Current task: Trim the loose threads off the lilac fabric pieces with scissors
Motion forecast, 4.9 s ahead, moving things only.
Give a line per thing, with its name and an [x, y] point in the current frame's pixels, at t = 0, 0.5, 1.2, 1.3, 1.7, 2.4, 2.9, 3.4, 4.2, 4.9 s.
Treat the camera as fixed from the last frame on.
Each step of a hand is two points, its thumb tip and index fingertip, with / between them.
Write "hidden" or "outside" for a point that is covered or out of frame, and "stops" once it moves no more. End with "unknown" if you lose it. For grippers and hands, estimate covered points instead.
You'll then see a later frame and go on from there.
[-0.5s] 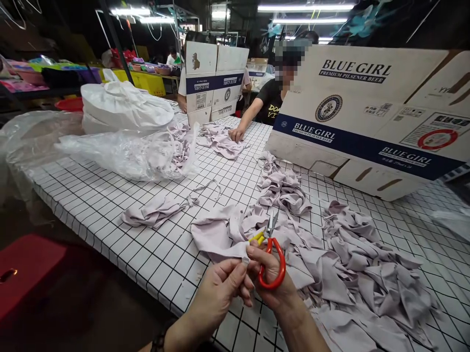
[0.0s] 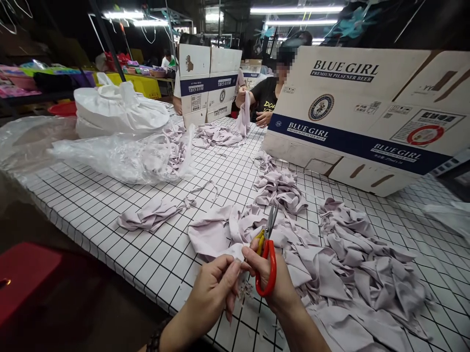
red and yellow handled scissors: [267, 244] [258, 248] [267, 281] [265, 280] [265, 280] [263, 279] [274, 235] [246, 242] [256, 229] [265, 217]
lilac fabric piece: [220, 235] [220, 232] [220, 231] [220, 231] [220, 230] [218, 230] [218, 238] [217, 251] [212, 253] [225, 223]
left hand: [240, 264]/[248, 273] [237, 258]/[243, 270] [238, 261]/[240, 280] [238, 261]/[241, 278] [240, 261]/[241, 282] [239, 259]/[243, 274] [236, 274]/[246, 283] [200, 222]/[201, 219] [193, 229]/[189, 222] [201, 225]/[195, 226]
right hand: [243, 246]/[252, 253] [236, 249]/[246, 256] [255, 285]/[270, 285] [255, 284]/[271, 286] [254, 281]/[271, 286] [254, 279]/[280, 288] [251, 239]/[258, 250] [229, 254]/[240, 252] unknown

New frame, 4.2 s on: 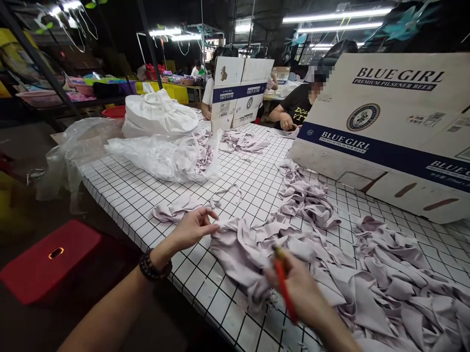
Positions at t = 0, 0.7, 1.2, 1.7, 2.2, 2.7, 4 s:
red and yellow handled scissors: [285, 237] [295, 226] [282, 257] [267, 240] [284, 254] [281, 270] [278, 269]
lilac fabric piece: [239, 254] [252, 228] [246, 228] [246, 226] [250, 227] stops
left hand: [222, 228]/[217, 221] [227, 225]/[220, 226] [241, 242]/[240, 253] [245, 243]/[251, 251] [250, 243]/[257, 253] [256, 248]/[254, 265] [252, 248]/[255, 260]

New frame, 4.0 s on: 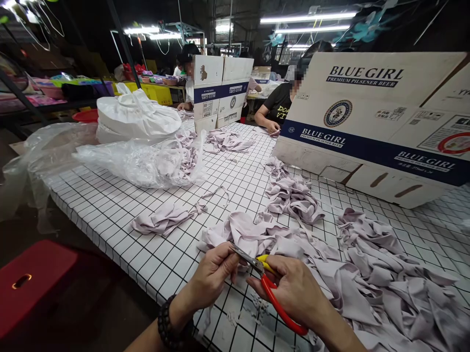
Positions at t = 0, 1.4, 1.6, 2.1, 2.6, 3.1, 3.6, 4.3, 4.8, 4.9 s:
red and yellow handled scissors: [266, 274] [274, 210] [265, 223] [285, 218] [368, 220] outside [312, 192] [264, 252] [264, 253] [267, 250]
lilac fabric piece: [235, 233] [238, 228] [232, 228] [231, 230] [284, 248] [314, 245] [248, 220] [231, 231] [234, 228] [234, 227]
left hand: [238, 255]/[242, 267] [238, 225]/[238, 228] [219, 226]/[221, 230] [224, 247]/[224, 226] [258, 260]/[259, 239] [239, 223]/[236, 243] [225, 219]/[231, 225] [234, 264]/[236, 276] [249, 259]/[257, 269] [247, 258]/[255, 265]
right hand: [250, 280]/[279, 281] [255, 224]/[260, 219] [259, 234]/[263, 226] [263, 230]/[276, 229] [328, 231]/[336, 233] [402, 196]/[420, 195] [287, 198]/[298, 198] [248, 261]/[251, 251] [244, 256]/[249, 249] [245, 251]/[251, 248]

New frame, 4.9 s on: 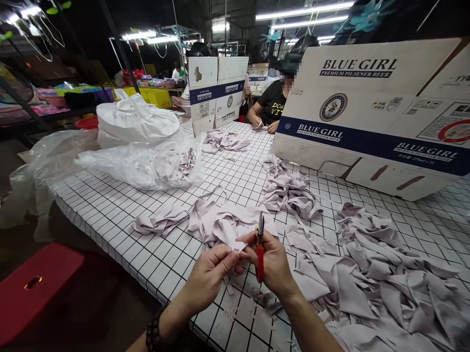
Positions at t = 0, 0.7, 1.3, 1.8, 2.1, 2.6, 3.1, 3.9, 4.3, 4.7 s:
red and yellow handled scissors: [260, 246] [279, 264] [272, 275] [272, 273] [271, 273] [271, 274] [314, 262] [271, 275] [286, 266] [272, 256]
left hand: [240, 254]/[249, 261] [243, 247]/[249, 257] [246, 254]/[245, 270] [246, 255]/[245, 271] [245, 255]/[244, 270] [244, 254]/[247, 267] [207, 221]/[206, 223] [256, 263]/[258, 280] [260, 267]/[261, 275] [255, 262]/[260, 272]
right hand: [238, 248]/[245, 245] [261, 272]/[279, 271] [261, 278]/[279, 279] [262, 277]/[284, 283] [260, 275]/[286, 284] [259, 271]/[285, 284] [288, 264]/[302, 271] [249, 281]/[261, 279] [267, 266]/[274, 264] [254, 256]/[259, 252]

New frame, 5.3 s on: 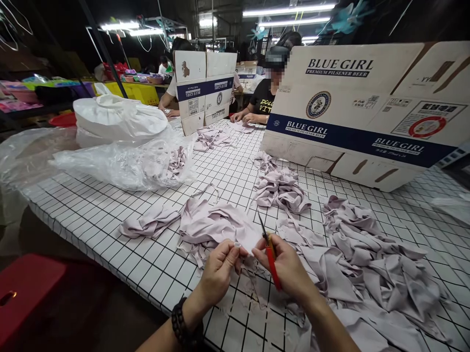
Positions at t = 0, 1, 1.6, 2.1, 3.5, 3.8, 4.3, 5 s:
red and yellow handled scissors: [269, 250] [271, 270] [268, 270] [290, 256] [324, 245] [291, 223] [259, 224] [278, 239]
lilac fabric piece: hidden hidden hidden hidden [273, 192] [253, 229] [237, 245] [237, 226]
left hand: [239, 247]/[248, 257] [248, 255]/[246, 271] [244, 254]/[250, 265] [233, 246]/[237, 254] [271, 213]/[263, 216] [254, 267]/[241, 264] [225, 250]/[219, 257] [239, 237]/[248, 253]
right hand: [251, 253]/[262, 254] [261, 273]/[279, 275] [261, 267]/[283, 277] [270, 262]/[286, 271] [300, 241]/[308, 244] [279, 226]/[281, 223] [261, 230]/[259, 226] [276, 228]/[273, 227]

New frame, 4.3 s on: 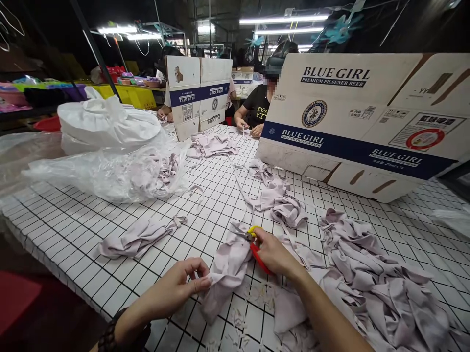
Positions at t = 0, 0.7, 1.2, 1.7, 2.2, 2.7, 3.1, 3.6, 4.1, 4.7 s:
red and yellow handled scissors: [253, 242] [272, 268] [256, 340] [259, 264] [263, 271] [275, 310] [270, 313] [268, 312] [266, 311] [262, 243]
lilac fabric piece: [228, 269] [226, 250] [225, 257] [223, 263] [219, 257] [220, 262] [221, 263] [219, 262] [219, 261] [217, 275]
left hand: [212, 278]/[206, 285] [227, 266]/[239, 282] [237, 272]/[245, 276] [247, 301]/[253, 308] [237, 296]/[248, 306] [239, 288]/[246, 302] [243, 293]/[243, 313] [241, 293]/[245, 311] [238, 290]/[243, 309] [196, 272]/[202, 286]
right hand: [254, 249]/[253, 244] [269, 254]/[266, 254] [253, 317]/[248, 316] [237, 266]/[249, 272] [237, 277]/[249, 279] [258, 325]/[284, 324] [254, 325]/[280, 324] [252, 319]/[282, 326] [254, 312]/[282, 324] [256, 254]/[253, 240]

